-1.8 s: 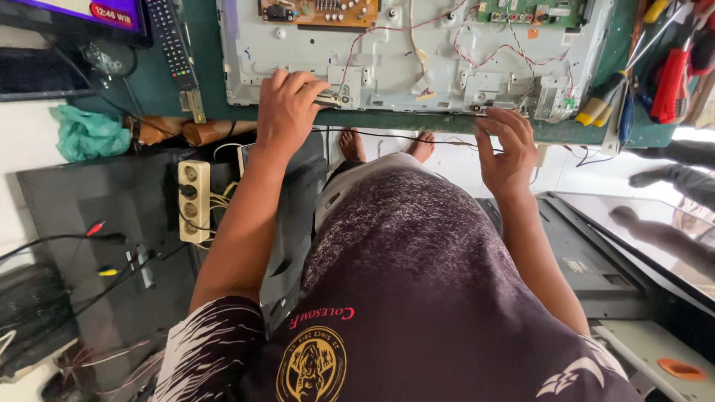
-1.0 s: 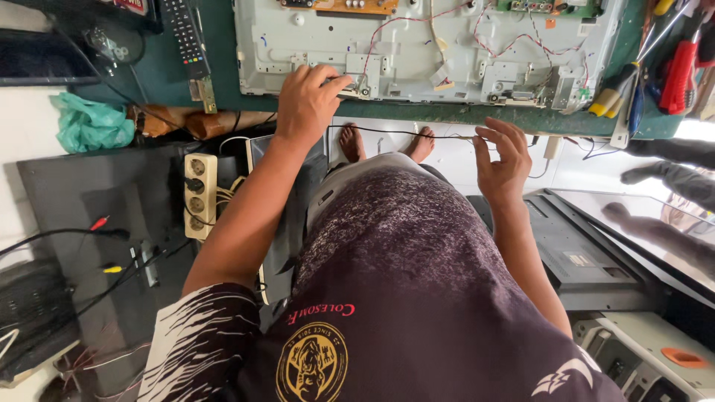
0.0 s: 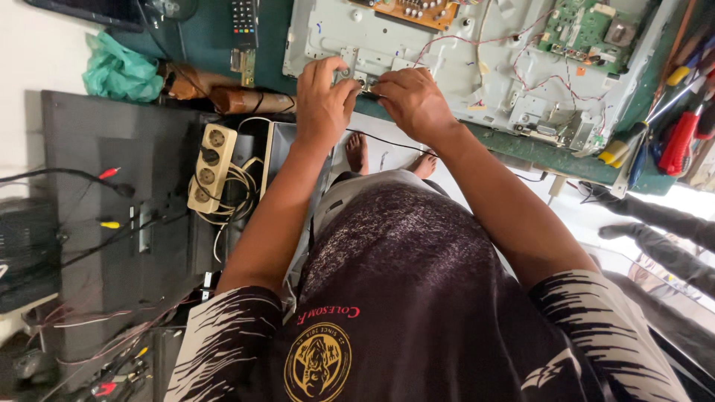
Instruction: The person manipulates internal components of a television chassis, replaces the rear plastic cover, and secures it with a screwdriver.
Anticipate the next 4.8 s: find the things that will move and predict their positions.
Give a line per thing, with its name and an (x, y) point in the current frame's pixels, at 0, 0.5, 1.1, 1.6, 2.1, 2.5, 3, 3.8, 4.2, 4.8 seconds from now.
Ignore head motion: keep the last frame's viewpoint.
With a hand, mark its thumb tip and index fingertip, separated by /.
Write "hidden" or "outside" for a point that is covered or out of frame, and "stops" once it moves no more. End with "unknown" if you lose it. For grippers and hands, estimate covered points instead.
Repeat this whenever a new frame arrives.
thin red and black wire: (464, 40) (464, 40) (464, 40) (480, 45) (510, 44) (583, 4) (538, 22) (522, 26) stops
left hand: (357, 89)/(355, 94) (355, 94)/(357, 95) (378, 103)/(379, 93) (401, 106)/(419, 104) (515, 62)/(520, 50) (633, 16)/(617, 8) (547, 18)/(549, 29) (550, 23)/(540, 27) (556, 30)/(547, 30) (550, 27)/(552, 12)
right hand: (379, 102)/(372, 94) (379, 96)/(371, 92) (394, 98)/(396, 83) (587, 19)/(587, 14) outside (615, 11)/(611, 4) (619, 35)/(611, 26) (634, 53)/(632, 45) (553, 72)/(576, 26) (570, 69)/(595, 32)

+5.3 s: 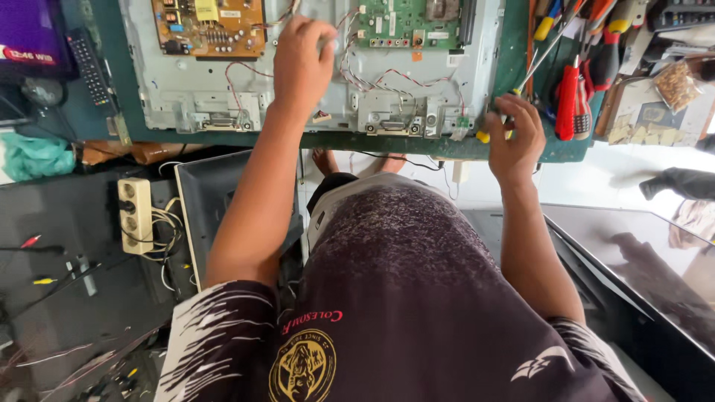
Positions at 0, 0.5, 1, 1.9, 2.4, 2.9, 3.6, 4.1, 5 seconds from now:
grey metal TV chassis with circuit boards: (313, 61) (313, 61) (313, 61) (313, 61) (316, 43) (313, 60) (313, 19) outside outside
black plastic TV rear cover: (486, 234) (486, 234) (486, 234) (486, 234) (486, 234) (486, 234) (486, 234) (486, 234) (605, 345)
yellow and black screwdriver: (508, 103) (505, 108) (516, 109) (524, 118) stops
small grey piece of tape: hidden (313, 102) (310, 150) (268, 177) hidden hidden hidden hidden hidden
left hand: (327, 48)/(335, 42) (317, 117)/(319, 119) (320, 152)/(319, 144) (280, 176)/(273, 164) (139, 92)/(144, 103) (141, 75)/(140, 110) (171, 83)/(155, 79) unknown
right hand: (495, 122)/(498, 110) (480, 142)/(493, 130) (488, 144)/(500, 135) (442, 118)/(477, 87) (478, 68)/(488, 70) (499, 64)/(496, 93) (421, 261)/(421, 257) (526, 334)/(527, 341) (519, 324)/(514, 330)

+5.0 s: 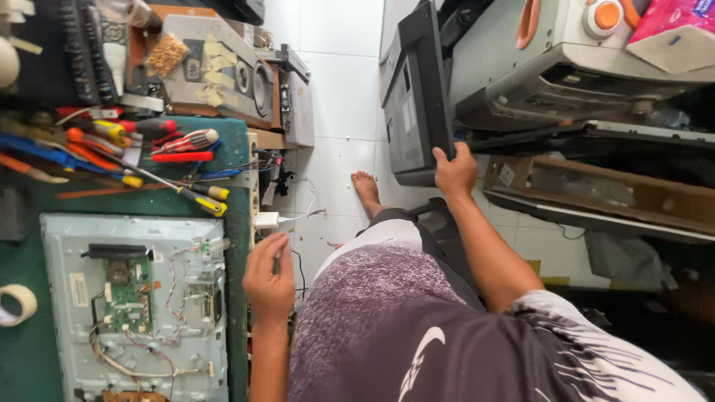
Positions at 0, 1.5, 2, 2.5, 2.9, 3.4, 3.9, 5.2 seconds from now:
black plastic TV rear cover: (419, 100) hidden hidden outside (148, 362) (161, 349) (173, 343) (180, 346)

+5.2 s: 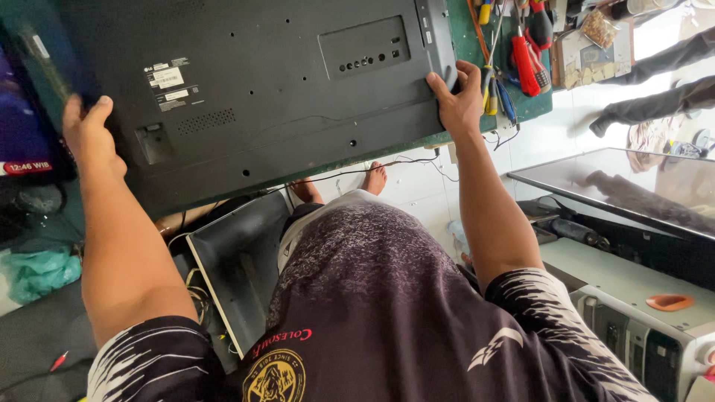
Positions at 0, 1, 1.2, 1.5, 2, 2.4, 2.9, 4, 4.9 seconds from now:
black plastic TV rear cover: (266, 84) (276, 82) (277, 82) (276, 85) (291, 74) (293, 77) (275, 65) (275, 83) (252, 32)
left hand: (108, 93)/(73, 85) (122, 89)/(85, 82) (124, 90)/(87, 82) (125, 90)/(86, 84) (173, 95)/(119, 74) (161, 133)/(118, 126) (160, 161)/(129, 168) (182, 178)/(157, 184) (133, 122)/(95, 132)
right hand: (432, 78)/(456, 69) (439, 71)/(463, 66) (437, 69)/(461, 64) (431, 71)/(455, 62) (411, 78)/(440, 42) (415, 74)/(450, 39) (421, 91)/(458, 67) (506, 75)/(500, 84) (357, 68)/outside

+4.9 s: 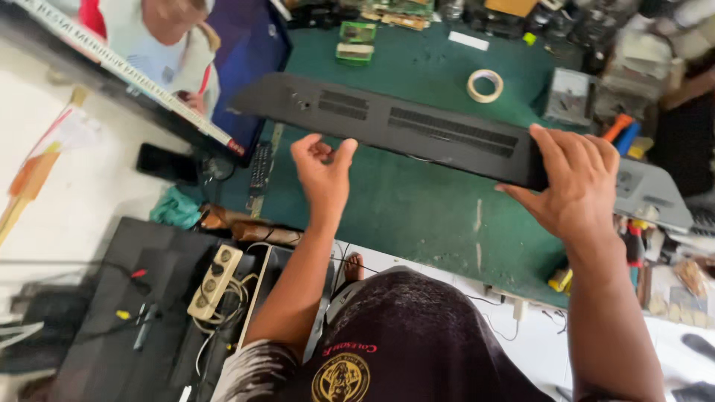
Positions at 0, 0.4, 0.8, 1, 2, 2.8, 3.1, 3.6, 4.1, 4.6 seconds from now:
black plastic TV rear cover: (447, 140) (444, 133) (465, 129) (474, 140) (421, 191) (408, 193) (414, 195) (426, 177) (446, 179) (430, 193)
left hand: (347, 150)/(321, 144) (379, 159)/(363, 82) (379, 150)/(361, 83) (351, 155)/(334, 86) (261, 209)/(270, 204) (277, 202)/(255, 216) (299, 182)/(274, 207) (274, 155)/(276, 170) (181, 88)/(183, 69) (174, 141)/(197, 101)
right hand: (496, 188)/(537, 132) (499, 190)/(540, 133) (563, 213)/(640, 153) (595, 222)/(665, 189) (547, 280)/(567, 281) (533, 263)/(535, 284) (544, 257)/(544, 277) (589, 248)/(569, 271) outside (699, 263)/(672, 231)

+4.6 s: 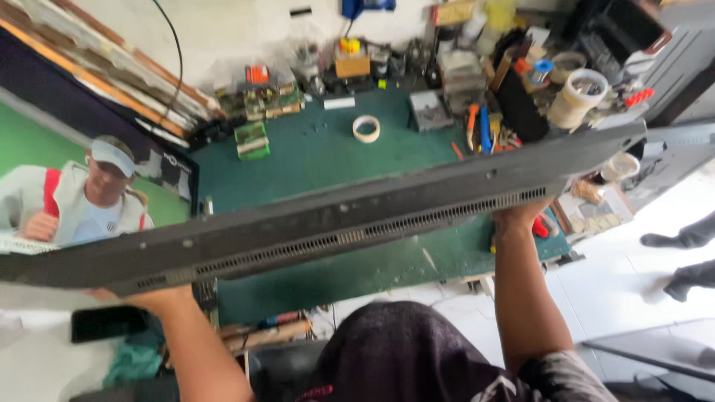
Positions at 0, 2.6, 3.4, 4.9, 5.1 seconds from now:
black plastic TV rear cover: (341, 223) (362, 259) (343, 230) (344, 222) (344, 222)
left hand: (92, 291)/(104, 246) (86, 329)/(101, 270) (239, 222)/(219, 240) (349, 263)/(325, 241) (349, 259)/(318, 237)
right hand: (559, 176)/(530, 163) (511, 240)/(513, 225) (437, 193)/(472, 208) (490, 253)/(511, 234) (506, 244)/(518, 231)

